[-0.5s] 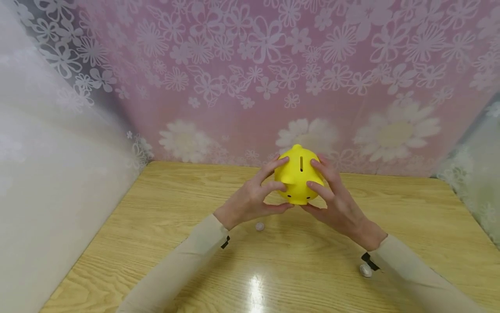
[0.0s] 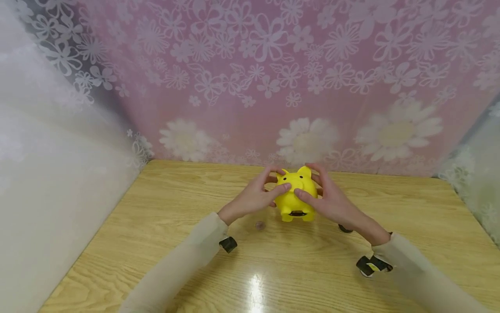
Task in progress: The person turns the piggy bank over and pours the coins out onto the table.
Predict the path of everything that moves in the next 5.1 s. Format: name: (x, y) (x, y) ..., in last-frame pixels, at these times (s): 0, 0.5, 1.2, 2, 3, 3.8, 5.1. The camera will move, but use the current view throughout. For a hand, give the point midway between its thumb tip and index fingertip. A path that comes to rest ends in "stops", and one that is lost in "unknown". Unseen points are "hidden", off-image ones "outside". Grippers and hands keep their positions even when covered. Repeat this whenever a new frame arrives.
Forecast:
yellow piggy bank: (296, 194) (291, 204) (296, 180) (294, 181) (292, 209) (294, 192) (298, 189)
left hand: (293, 179) (290, 182) (295, 196) (291, 189) (291, 194) (290, 176) (295, 177)
right hand: (305, 177) (308, 181) (311, 187) (307, 183) (305, 196) (307, 181) (308, 182)

